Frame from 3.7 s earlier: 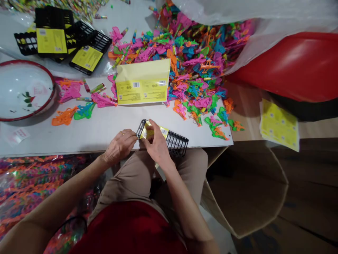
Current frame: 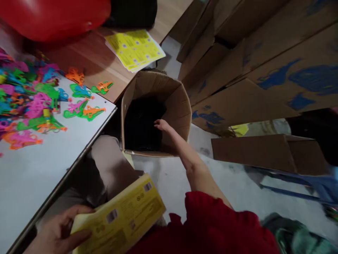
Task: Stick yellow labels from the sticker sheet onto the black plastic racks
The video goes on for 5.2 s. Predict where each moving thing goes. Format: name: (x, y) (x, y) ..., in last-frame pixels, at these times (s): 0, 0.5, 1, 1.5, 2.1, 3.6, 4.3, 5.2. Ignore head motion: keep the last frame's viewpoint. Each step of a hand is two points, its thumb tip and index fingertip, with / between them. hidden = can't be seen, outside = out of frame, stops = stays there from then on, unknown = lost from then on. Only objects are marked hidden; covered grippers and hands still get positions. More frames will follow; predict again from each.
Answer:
yellow sticker sheet: (120, 217) (116, 214) (113, 212) outside (64, 253) (96, 231) (98, 223) (108, 212)
black plastic rack: hidden hidden (157, 118) outside outside stops
black plastic rack: hidden hidden (167, 126) outside outside stops
yellow label: hidden hidden hidden outside outside (69, 240) (69, 236) (81, 213)
yellow label: hidden hidden hidden (112, 211) (101, 215) hidden (115, 200) (122, 190)
right hand: (155, 126)/(154, 123) (143, 135)/(139, 134) (161, 120)/(163, 118) outside (54, 240)/(61, 221) (68, 226)/(82, 212) (95, 204)/(101, 197) (116, 178)/(120, 178)

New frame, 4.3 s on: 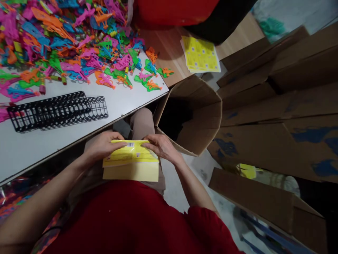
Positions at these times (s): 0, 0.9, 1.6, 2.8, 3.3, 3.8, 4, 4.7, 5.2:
yellow sticker sheet: (132, 160) (138, 159) (141, 161) (134, 132) (132, 146) (133, 146) (132, 147) stops
black plastic rack: (49, 111) (49, 111) (49, 111) (49, 111) (49, 111) (49, 111) (56, 109) (84, 127) (76, 129)
yellow label: (118, 155) (127, 146) (129, 151) (169, 136) (141, 144) (143, 141) (146, 138) (78, 129) (71, 132)
yellow label: (146, 153) (152, 151) (158, 152) (131, 126) (133, 130) (134, 128) (135, 128) (134, 123) (134, 123)
left hand: (127, 143)/(124, 145) (127, 134)/(124, 136) (127, 135)/(129, 140) unknown
right hand: (142, 144)/(143, 144) (157, 137)/(157, 140) (130, 138)/(127, 131) (158, 110)/(160, 118) (135, 123)/(139, 121) (137, 121)/(140, 121) (141, 119)/(143, 120) (70, 115)/(72, 117) (57, 124)/(57, 126)

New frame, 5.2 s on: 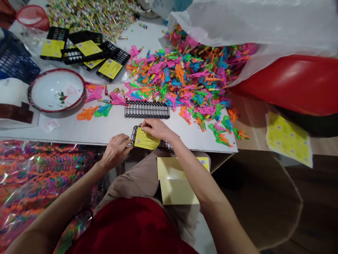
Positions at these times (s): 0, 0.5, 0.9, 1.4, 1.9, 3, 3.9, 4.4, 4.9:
left hand: (132, 146)/(133, 141) (132, 146)/(133, 141) (136, 146)/(138, 140) (135, 148)/(140, 141) (134, 147)/(139, 139) (133, 147)/(138, 139) (133, 147)/(139, 142) (133, 147)/(139, 142) unknown
right hand: (144, 129)/(142, 129) (143, 128)/(142, 129) (144, 128)/(141, 129) (143, 129)/(142, 129) (144, 128)/(143, 130) (144, 128)/(143, 130) (143, 128)/(143, 129) (143, 128)/(141, 126) (118, 148)/(124, 129)

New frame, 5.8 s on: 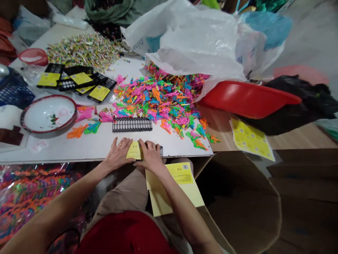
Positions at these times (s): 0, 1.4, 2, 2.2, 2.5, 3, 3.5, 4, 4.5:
yellow sticker sheet: (174, 188) (165, 191) (170, 195) (169, 197) (169, 199) (166, 195) stops
black plastic rack: (142, 151) hidden hidden hidden (68, 80) stops
black plastic rack: (132, 125) (132, 125) (132, 125) (132, 125) (132, 125) (132, 127) (133, 142) (140, 142) (140, 143)
yellow label: (135, 150) hidden hidden hidden (68, 80) stops
yellow label: (180, 174) hidden (181, 182) (182, 184) (190, 192) (239, 173) (145, 149) (135, 141) (134, 141)
left hand: (135, 160)/(133, 143) (171, 175)/(178, 163) (170, 175)/(168, 176) (177, 174)/(173, 175) (173, 174)/(172, 176) (133, 132)/(137, 128) (134, 159)/(142, 156) (115, 152)/(119, 148) (118, 150)/(123, 148)
right hand: (134, 163)/(139, 142) (174, 168)/(171, 160) (180, 172)/(176, 171) (182, 177)/(177, 170) (204, 182)/(201, 179) (238, 169)/(250, 168) (146, 141)/(142, 135) (131, 134)/(125, 131) (130, 135)/(124, 131)

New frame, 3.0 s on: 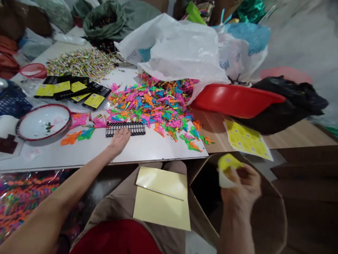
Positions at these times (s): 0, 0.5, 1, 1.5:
black plastic rack: (126, 129) (127, 144) (133, 143) (133, 144)
yellow label: (229, 170) (137, 150) (130, 144) (129, 144)
left hand: (127, 134)/(131, 131) (128, 161)/(136, 158) (108, 154)/(113, 150) (112, 152)/(117, 150)
right hand: (228, 165)/(239, 165) (138, 142)/(134, 137) (124, 136)/(119, 133) (124, 137)/(118, 134)

